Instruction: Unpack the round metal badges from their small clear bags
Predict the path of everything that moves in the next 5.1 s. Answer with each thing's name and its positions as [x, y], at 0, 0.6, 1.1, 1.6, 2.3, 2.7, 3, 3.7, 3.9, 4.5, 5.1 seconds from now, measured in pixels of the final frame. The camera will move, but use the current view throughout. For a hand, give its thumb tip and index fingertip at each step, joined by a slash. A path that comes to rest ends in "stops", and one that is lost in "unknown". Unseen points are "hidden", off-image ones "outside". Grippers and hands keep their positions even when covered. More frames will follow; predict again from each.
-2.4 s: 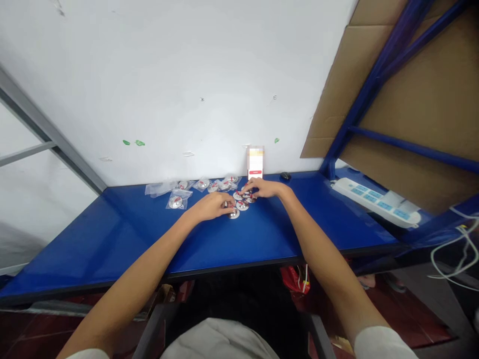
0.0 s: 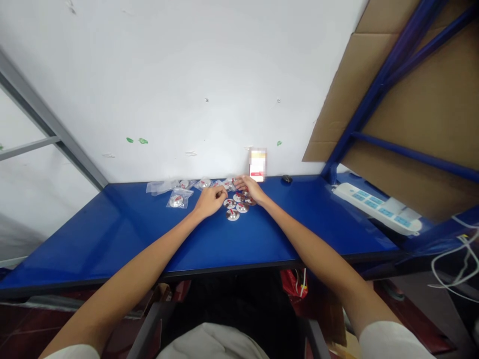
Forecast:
round red and white badge: [233, 215] [233, 215] [233, 215] [233, 215] [228, 217] [220, 210] stops
left hand: [223, 195]/[227, 199] [225, 197]/[229, 201] [223, 200]/[225, 204] [232, 201]/[230, 201] [234, 215]/[228, 203] [221, 194]/[217, 191] [181, 183]/[171, 179] [199, 183]/[199, 178] [217, 195]/[218, 187] [215, 180]/[219, 182] [222, 186]/[221, 188]
right hand: [241, 174]/[237, 181] [237, 180]/[238, 188] [235, 180]/[235, 188] [233, 185]/[232, 192] [230, 190]/[225, 191] [243, 181]/[240, 183] [240, 181]/[238, 183] [239, 183]/[237, 186] [237, 186]/[235, 189] [229, 185]/[228, 175] [232, 181]/[232, 182]

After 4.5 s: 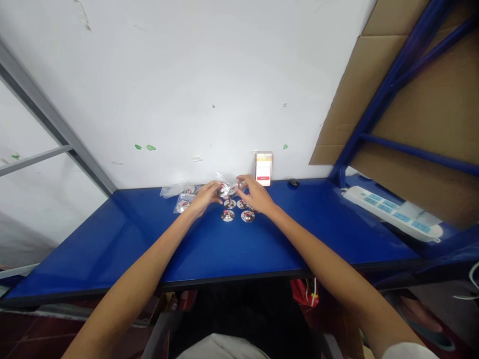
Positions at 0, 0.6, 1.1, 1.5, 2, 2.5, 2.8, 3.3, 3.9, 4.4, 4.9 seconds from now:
round red and white badge: [225, 188] [226, 188] [226, 188] [230, 193] [232, 195] [244, 185] [245, 187] [245, 185] [242, 186] [240, 193] [247, 190]
small clear plastic bag: [228, 185] [231, 186] [231, 186] [230, 186] [225, 182] [174, 182] [174, 186] [170, 188] [165, 191] stops
left hand: [223, 185]/[226, 187] [231, 191]/[229, 193] [223, 181]/[224, 191] [224, 181]/[226, 188] [218, 177]/[222, 181] [169, 180]/[168, 180] [170, 178]/[163, 182] [180, 192]/[171, 192] [232, 193]/[233, 186] [236, 193]/[237, 190] [229, 187]/[228, 190]
right hand: [238, 190]/[236, 180] [240, 186]/[239, 186] [239, 189]/[239, 187] [231, 200]/[231, 197] [232, 196]/[230, 193] [241, 186]/[242, 185] [241, 187]/[243, 184] [242, 185]/[245, 181] [239, 186]/[242, 187] [237, 188]/[238, 189] [243, 184]/[244, 186]

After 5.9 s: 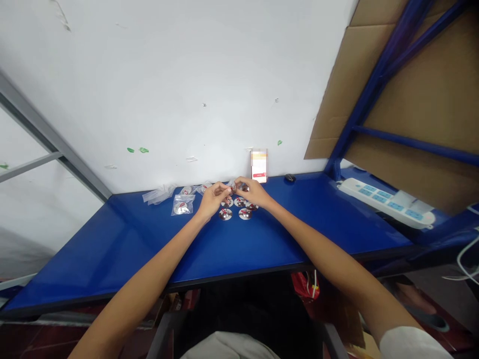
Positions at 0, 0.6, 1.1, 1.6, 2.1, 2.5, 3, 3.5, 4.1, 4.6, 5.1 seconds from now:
round red and white badge: [237, 188] [242, 176] [243, 189] [242, 195] [242, 200] [241, 201] [241, 201] [241, 201] hidden hidden hidden
round red and white badge: [206, 188] [206, 188] [206, 188] [206, 188] [206, 188] [207, 188] [209, 187] [209, 187] [230, 183] [229, 181] [239, 184]
small clear plastic bag: [201, 188] [201, 188] [201, 188] [201, 188] [201, 188] [205, 188] [209, 188] [212, 186] [232, 180] [232, 179] [240, 183]
left hand: [233, 190]/[230, 191] [223, 185]/[224, 183] [229, 190]/[232, 186] [231, 197]/[236, 189] [232, 197]/[236, 192] [219, 189]/[224, 188] [212, 193]/[209, 183] [207, 192]/[207, 188] [225, 184]/[226, 183] [228, 184]/[231, 183] [228, 183]/[236, 187]
right hand: [233, 190]/[233, 190] [245, 180]/[244, 179] [236, 193]/[235, 193] [235, 201]/[233, 199] [244, 195]/[235, 191] [240, 190]/[238, 191] [242, 190]/[241, 192] [241, 188]/[239, 189] [228, 187]/[231, 186] [233, 182]/[232, 184] [241, 176]/[239, 176]

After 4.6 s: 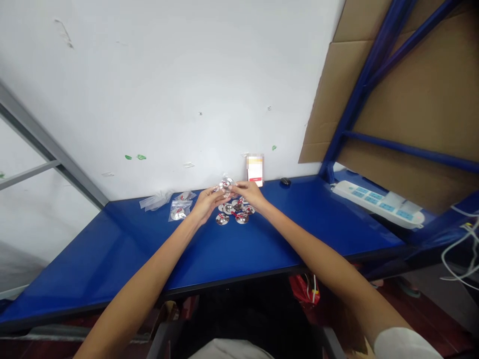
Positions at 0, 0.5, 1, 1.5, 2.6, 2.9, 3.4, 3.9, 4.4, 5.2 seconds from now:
round red and white badge: [226, 185] [236, 189] [228, 198] [222, 194] [230, 205] [226, 209] [226, 209] [226, 209] hidden hidden
small clear plastic bag: [226, 184] [234, 188] [231, 187] [249, 183] [251, 186] [235, 188] [164, 196] [155, 201] stops
round red and white badge: [178, 213] [178, 213] [178, 213] [178, 213] [178, 213] [178, 213] [178, 213] [177, 213] [205, 194] [209, 187]
small clear plastic bag: [180, 210] [180, 210] [180, 210] [180, 210] [180, 210] [180, 210] [180, 210] [180, 210] [209, 187] [217, 189]
left hand: [225, 189]/[228, 187] [225, 188]/[233, 191] [228, 195]/[230, 193] [224, 193]/[224, 192] [235, 204]/[239, 195] [230, 193]/[228, 185] [160, 190]/[154, 185] [193, 207]/[185, 197] [208, 194]/[208, 188] [210, 180]/[212, 184]
right hand: [229, 187]/[229, 188] [237, 181]/[235, 181] [239, 174]/[235, 172] [253, 168]/[254, 172] [255, 171]/[254, 172] [241, 180]/[240, 177] [246, 186]/[239, 180] [246, 188]/[236, 184] [228, 198]/[225, 183] [220, 200]/[218, 191]

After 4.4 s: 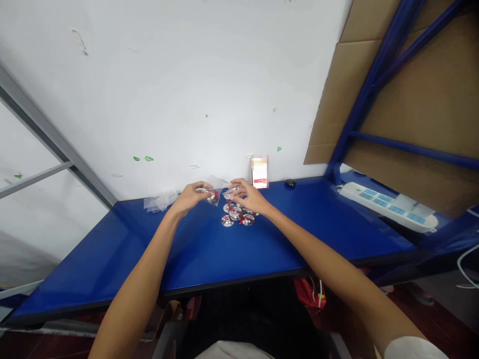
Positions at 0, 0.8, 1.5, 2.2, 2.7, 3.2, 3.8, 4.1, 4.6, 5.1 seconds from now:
round red and white badge: [212, 195] [216, 188] [214, 193] [218, 199] [228, 210] [239, 197] [243, 190] [239, 191] [239, 199] hidden
small clear plastic bag: [216, 188] [223, 190] [220, 196] [217, 197] [216, 196] [167, 185] [150, 203] [146, 214] stops
left hand: [214, 195]/[214, 189] [216, 181]/[218, 185] [213, 181]/[217, 185] [214, 182]/[219, 186] [209, 181]/[212, 185] [153, 179]/[158, 174] [176, 183]/[175, 181] [231, 196]/[234, 190] [226, 196]/[228, 197] [222, 208]/[221, 212]
right hand: [233, 199]/[230, 185] [226, 201]/[223, 193] [225, 206]/[219, 202] [224, 205]/[218, 206] [234, 212]/[220, 203] [234, 199]/[232, 189] [242, 192]/[240, 182] [235, 197]/[233, 187] [241, 197]/[234, 190] [246, 196]/[237, 190]

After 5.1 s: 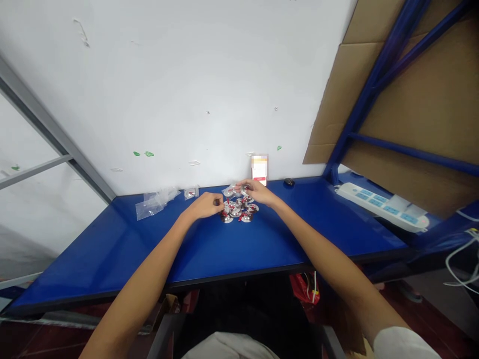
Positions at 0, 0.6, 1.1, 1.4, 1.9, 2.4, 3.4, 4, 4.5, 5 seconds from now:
round red and white badge: [191, 193] [191, 192] [193, 190] [200, 206] [200, 197] [214, 187] [219, 188] [233, 191] stops
small clear plastic bag: [192, 193] [194, 192] [196, 189] [204, 203] [205, 197] [221, 188] [220, 184] [168, 185] [167, 196] [167, 196]
left hand: [222, 205]/[221, 208] [195, 191]/[195, 188] [193, 187]/[195, 189] [203, 191]/[206, 193] [203, 205]/[206, 197] [219, 194]/[218, 178] [216, 180]/[218, 179] [157, 179]/[153, 177] [221, 186]/[222, 188] [229, 192]/[230, 189]
right hand: [245, 194]/[236, 187] [238, 201]/[232, 200] [240, 193]/[235, 196] [238, 191]/[233, 194] [237, 193]/[230, 195] [229, 191]/[228, 186] [226, 191]/[225, 190] [227, 193]/[227, 194] [234, 186]/[230, 191] [231, 195]/[229, 191]

